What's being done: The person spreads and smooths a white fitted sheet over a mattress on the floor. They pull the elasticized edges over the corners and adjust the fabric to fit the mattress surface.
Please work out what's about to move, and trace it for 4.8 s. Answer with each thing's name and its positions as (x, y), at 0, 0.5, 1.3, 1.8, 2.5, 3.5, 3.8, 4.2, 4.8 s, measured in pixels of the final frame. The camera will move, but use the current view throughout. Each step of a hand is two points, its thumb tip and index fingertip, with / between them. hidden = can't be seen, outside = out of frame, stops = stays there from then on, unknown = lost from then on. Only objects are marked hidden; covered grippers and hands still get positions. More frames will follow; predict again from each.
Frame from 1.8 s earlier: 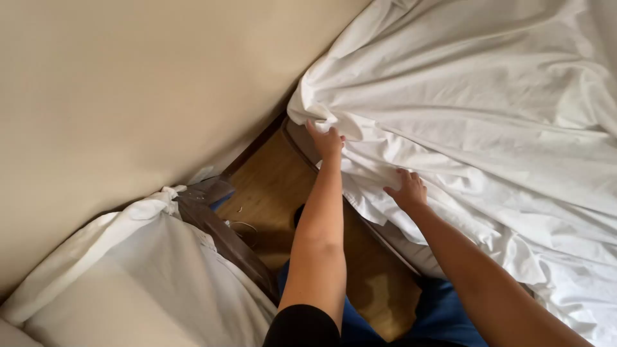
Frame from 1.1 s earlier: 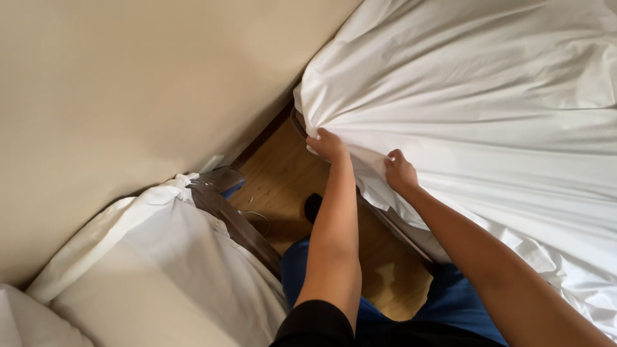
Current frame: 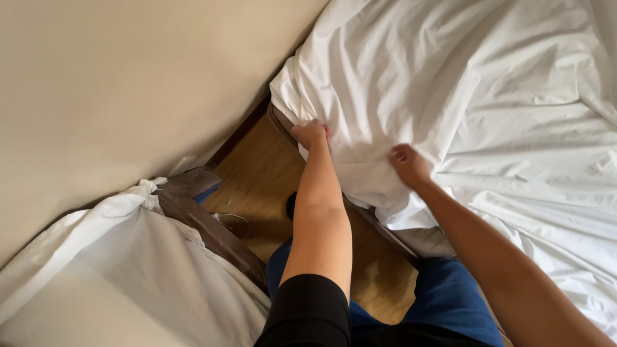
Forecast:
white fitted sheet: (487, 101) (477, 108) (524, 138) (527, 150) (493, 155) (487, 159) (469, 164) (451, 161) (457, 150)
left hand: (314, 123)/(303, 126) (283, 106)/(273, 108) (430, 176)/(429, 164) (402, 177)/(396, 171) (448, 133)/(444, 118) (482, 99)/(460, 88) (472, 100)/(453, 89) (463, 88)/(447, 93) (483, 70)/(457, 98)
right hand: (388, 157)/(393, 150) (393, 168)/(404, 160) (452, 159)/(454, 157) (437, 195)/(440, 198) (539, 124)/(546, 121) (575, 84)/(582, 83) (520, 121)/(511, 123) (539, 65)/(567, 51) (574, 70)/(577, 73)

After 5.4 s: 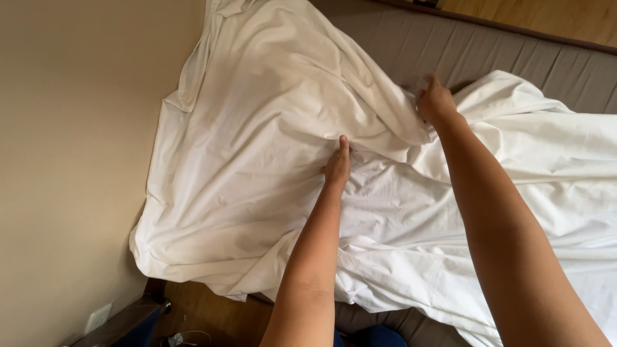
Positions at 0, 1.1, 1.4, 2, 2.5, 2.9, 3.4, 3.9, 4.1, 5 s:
white fitted sheet: (405, 188) (409, 170) (420, 168) (555, 133) stops
left hand: (342, 136)/(349, 153) (368, 126)/(364, 138) (367, 127)/(364, 130) (382, 207)/(405, 195) outside/(562, 333) outside outside outside outside unknown

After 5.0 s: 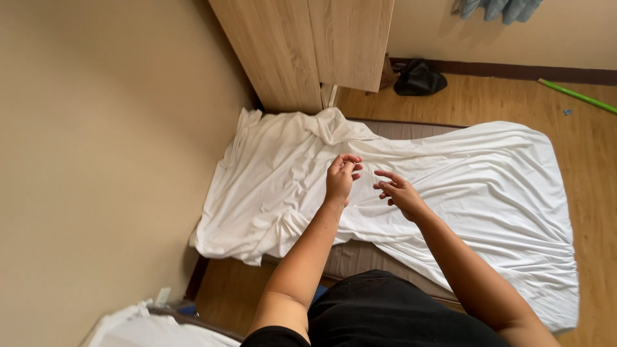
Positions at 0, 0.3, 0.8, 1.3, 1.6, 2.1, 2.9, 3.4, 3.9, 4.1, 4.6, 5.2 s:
left hand: (353, 162)/(356, 161) (366, 175)/(365, 173) (375, 185)/(371, 183) (389, 184)/(383, 183) (425, 178)/(418, 178) (457, 190)/(450, 190) (449, 201)/(444, 200) (440, 197)/(435, 196) (416, 192)/(413, 189) (406, 193)/(405, 191) (418, 193)/(417, 190) (472, 198)/(471, 193)
right hand: (379, 184)/(377, 172) (392, 191)/(387, 179) (396, 204)/(392, 191) (415, 206)/(410, 193) (454, 202)/(447, 188) (483, 205)/(475, 192) (481, 212)/(471, 201) (476, 210)/(467, 198) (455, 209)/(447, 196) (447, 212)/(439, 199) (459, 209)/(451, 196) (503, 210)/(493, 198)

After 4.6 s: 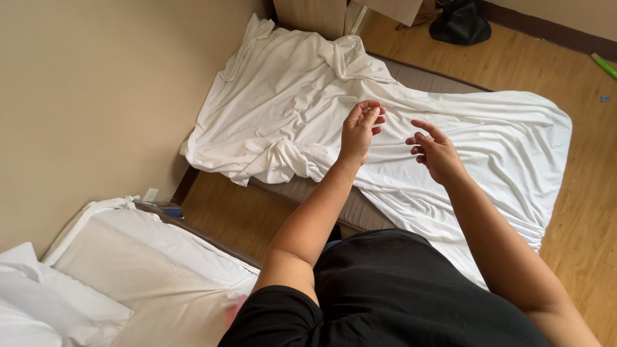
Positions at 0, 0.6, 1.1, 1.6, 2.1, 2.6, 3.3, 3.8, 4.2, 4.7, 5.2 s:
left hand: (377, 108)/(379, 106) (428, 122)/(429, 117) (432, 141)/(427, 137) (413, 147)/(409, 144) (475, 150)/(470, 147) (509, 169)/(510, 168) (504, 171)/(498, 166) (512, 162)/(508, 161) (554, 173)/(553, 172) (576, 188)/(570, 185) (574, 176)/(568, 174)
right hand: (418, 136)/(415, 123) (459, 144)/(455, 131) (456, 167)/(454, 153) (437, 174)/(436, 159) (497, 173)/(492, 158) (537, 190)/(527, 176) (533, 193)/(524, 179) (542, 185)/(531, 171) (565, 182)/(549, 171) (581, 192)/(563, 182) (568, 181)/(552, 172)

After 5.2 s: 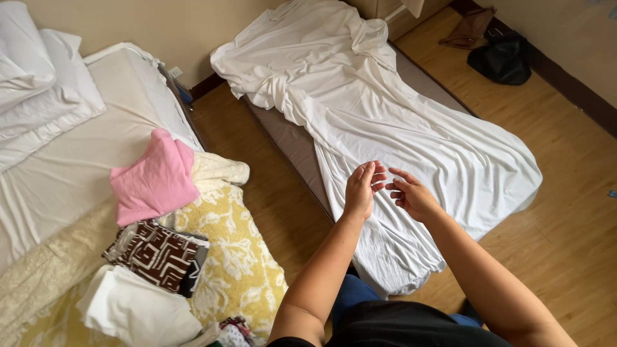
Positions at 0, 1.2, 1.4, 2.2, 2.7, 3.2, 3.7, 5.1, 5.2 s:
white fitted sheet: (376, 135) (376, 135) (376, 135) (376, 135) (376, 135) (353, 130) (369, 123) (401, 127) (403, 126)
left hand: (372, 162)/(378, 163) (513, 164)/(513, 164) (491, 161)/(492, 161) (437, 137)/(437, 137) (447, 115)/(447, 115) (451, 113)/(449, 113) (449, 112)/(443, 121) (462, 121)/(461, 123) (462, 124)/(462, 125)
right hand: (395, 181)/(392, 171) (513, 164)/(503, 154) (488, 165)/(481, 158) (447, 136)/(441, 134) (469, 110)/(466, 108) (468, 117)/(474, 108) (461, 126)/(459, 126) (540, 63)/(537, 66) (539, 63)/(537, 67)

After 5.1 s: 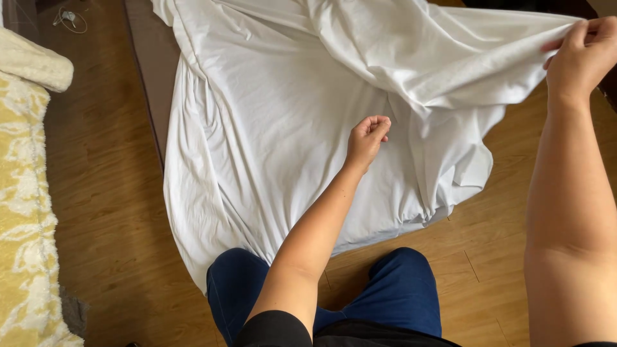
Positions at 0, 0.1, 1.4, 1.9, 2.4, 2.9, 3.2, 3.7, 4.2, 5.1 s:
white fitted sheet: (308, 106) (309, 105) (306, 94) (299, 76) (299, 76) (283, 65) (262, 70) (260, 69) (260, 82) (268, 80)
left hand: (387, 121)/(389, 122) (386, 125)/(390, 126) (364, 167)/(364, 168) (318, 144)/(319, 142) (259, 157)/(261, 150) (237, 144)/(236, 141) (212, 134)/(206, 129) (237, 143)/(240, 143) (235, 145)/(239, 148) (218, 142)/(211, 136)
right hand: (580, 24)/(571, 30) (575, 24)/(568, 32) (452, 155)/(455, 161) (342, 167)/(350, 166) (297, 164)/(309, 161) (301, 146)/(310, 146) (294, 134)/(307, 136) (246, 155)/(259, 153) (252, 168)/(263, 164) (235, 177)/(243, 172)

